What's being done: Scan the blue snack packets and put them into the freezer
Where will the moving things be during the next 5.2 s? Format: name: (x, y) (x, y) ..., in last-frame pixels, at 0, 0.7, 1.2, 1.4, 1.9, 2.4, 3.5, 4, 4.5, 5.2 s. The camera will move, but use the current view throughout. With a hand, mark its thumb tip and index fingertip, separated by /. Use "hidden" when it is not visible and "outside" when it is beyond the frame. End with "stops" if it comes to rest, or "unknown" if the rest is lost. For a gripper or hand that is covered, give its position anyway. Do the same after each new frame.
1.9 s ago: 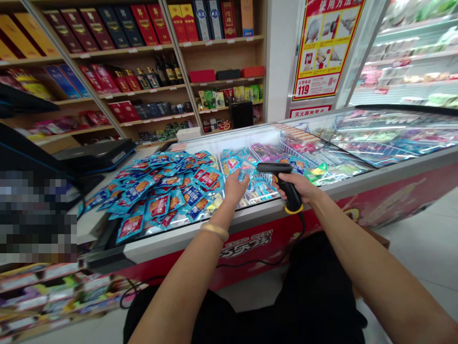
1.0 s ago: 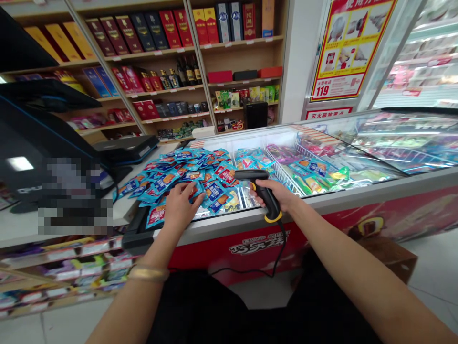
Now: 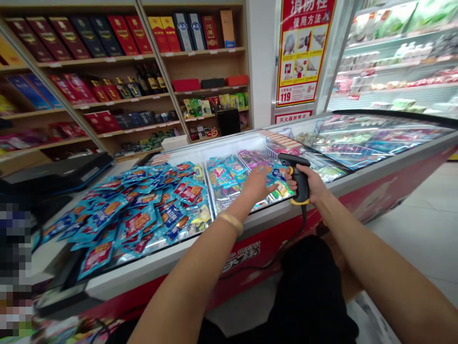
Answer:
black and yellow barcode scanner: (298, 175) (288, 178) (281, 178) (265, 182) (253, 192) (248, 197) (214, 202) (265, 182) (281, 179) (270, 190)
blue snack packet: (278, 173) (267, 185) (233, 189) (219, 196) (215, 189) (212, 192) (152, 216) (157, 213) stops
blue snack packet: hidden hidden (251, 189) (251, 189) (251, 189) (251, 189) (251, 189) (251, 189) (256, 185) (230, 177)
left hand: (275, 186)/(269, 167) (264, 194)/(267, 188) (230, 180)/(227, 188) (221, 186)/(209, 187) (215, 187)/(211, 189) (215, 186)/(212, 189) (175, 215)/(171, 199) (233, 199)/(231, 184) (257, 188)/(257, 187) (223, 173)/(227, 180)
right hand: (292, 167)/(290, 171) (284, 168)/(281, 173) (280, 169)/(276, 174) (262, 173)/(259, 179) (247, 183)/(245, 189) (240, 191)/(240, 197) (204, 192)/(204, 201) (260, 172)/(257, 178) (276, 170)/(273, 176) (261, 181)/(259, 186)

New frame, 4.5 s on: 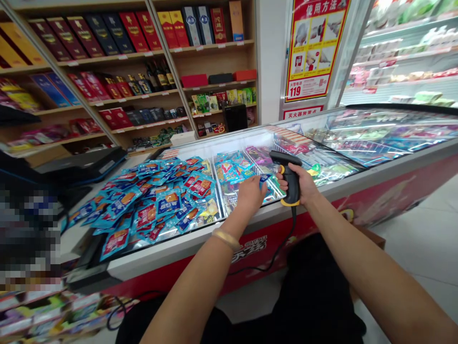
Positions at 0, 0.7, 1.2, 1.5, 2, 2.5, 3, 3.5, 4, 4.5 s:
black and yellow barcode scanner: (290, 174) (278, 185) (274, 187) (277, 185) (234, 198) (273, 180) (291, 178) (284, 183) (254, 196) (254, 195)
blue snack packet: (263, 180) (238, 171) (236, 173) (221, 169) (170, 200) (175, 197) stops
blue snack packet: hidden (257, 191) (257, 191) (257, 191) (257, 191) (257, 191) (257, 188) (231, 179) (218, 187) (217, 189)
left hand: (265, 183)/(265, 182) (231, 167)/(235, 174) (230, 168)/(235, 177) (221, 171)/(221, 167) (185, 201)/(180, 189) (216, 191)/(214, 175) (265, 194)/(248, 181) (235, 185)/(233, 182) (221, 192)/(222, 190) (217, 193)/(220, 187)
right hand: (285, 164)/(282, 171) (269, 175)/(267, 181) (264, 179)/(267, 186) (267, 176)/(264, 182) (223, 189)/(223, 196) (266, 170)/(264, 176) (284, 168)/(282, 175) (276, 174)/(273, 181) (243, 189)/(243, 195) (244, 188)/(244, 194)

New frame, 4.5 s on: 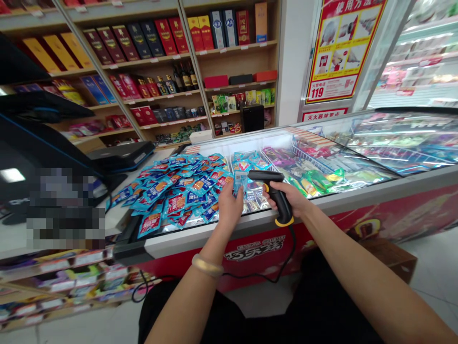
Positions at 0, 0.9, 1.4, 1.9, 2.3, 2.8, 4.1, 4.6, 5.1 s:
black and yellow barcode scanner: (277, 192) (253, 195) (255, 188) (252, 189) (254, 188) (255, 188) (253, 190) (252, 196) (252, 197)
blue snack packet: (239, 183) (186, 192) (189, 190) (189, 190) hidden hidden (176, 178) (212, 179) (215, 181)
left hand: (239, 188)/(241, 183) (202, 197)/(195, 181) (247, 198)/(244, 196) (253, 199)/(247, 189) (223, 180)/(222, 181) (234, 189)/(230, 186) (177, 182)/(184, 184) (213, 186)/(215, 190) (214, 188)/(218, 192)
right hand: (268, 184)/(266, 190) (243, 184)/(241, 191) (250, 175)/(248, 185) (247, 177)/(243, 185) (249, 175)/(246, 184) (250, 176)/(247, 183) (248, 178)/(245, 186) (244, 186)/(241, 194) (242, 189)/(242, 196)

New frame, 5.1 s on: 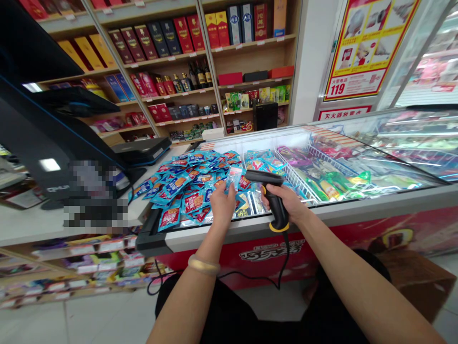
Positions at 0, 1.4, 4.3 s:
black and yellow barcode scanner: (274, 196) (339, 174) (335, 178)
blue snack packet: hidden (221, 186) (279, 172)
blue snack packet: (234, 178) (307, 176) (307, 176)
left hand: (232, 184)/(235, 189) (274, 176)/(270, 162) (283, 169)/(283, 174)
right hand: (264, 187)/(263, 194) (334, 159)/(330, 168) (328, 165)/(322, 175)

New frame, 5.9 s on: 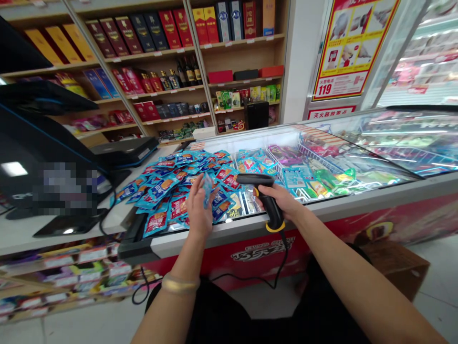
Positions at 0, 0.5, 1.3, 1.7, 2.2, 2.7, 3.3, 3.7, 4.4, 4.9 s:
black and yellow barcode scanner: (267, 198) (266, 202) (294, 184) (327, 171) (309, 173) (278, 185) (278, 189) (278, 190) (287, 181) (318, 171)
blue snack packet: (207, 189) (216, 193) (256, 179) (296, 169) (291, 172) (291, 172) (291, 172) (291, 172) hidden hidden
blue snack packet with red label: (229, 180) (229, 180) (229, 180) (229, 180) (229, 180) (234, 178) (232, 169) (241, 177) (242, 177) (288, 168)
left hand: (202, 188)/(204, 175) (207, 187)/(221, 179) (262, 183)/(260, 168) (304, 182)/(294, 166) (262, 176)/(255, 160) (238, 184)/(231, 174) (228, 171)/(229, 181) (240, 180)/(242, 182) (245, 179)/(247, 172) (295, 179)/(292, 166)
right hand: (256, 187)/(254, 195) (255, 194)/(253, 202) (289, 173)/(284, 180) (324, 158)/(318, 167) (305, 160)/(300, 169) (271, 172)/(268, 182) (271, 176)/(266, 185) (269, 178)/(267, 187) (283, 167)/(279, 177) (318, 157)/(312, 167)

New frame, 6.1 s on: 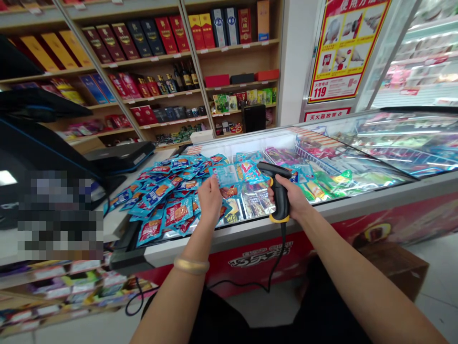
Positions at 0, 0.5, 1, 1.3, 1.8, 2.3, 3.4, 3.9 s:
black and yellow barcode scanner: (279, 188) (276, 195) (276, 195) (276, 195) (316, 175) (316, 176) (270, 199) (270, 200)
blue snack packet: (227, 176) (234, 180) (237, 183) (239, 181) (272, 169) (276, 172) hidden hidden
blue snack packet: hidden hidden hidden hidden (225, 180) (225, 180) (213, 187) (218, 188)
left hand: (216, 174)/(220, 186) (237, 188)/(232, 184) (241, 192)/(237, 187) (241, 192)/(237, 187) (268, 179)/(270, 175) (267, 184)/(266, 169) (213, 194)/(217, 186) (219, 188)/(213, 179)
right hand: (273, 173)/(270, 184) (268, 182)/(264, 191) (267, 183)/(264, 191) (267, 182)/(264, 190) (310, 162)/(307, 171) (311, 163)/(307, 172) (260, 185)/(260, 195) (260, 188)/(259, 197)

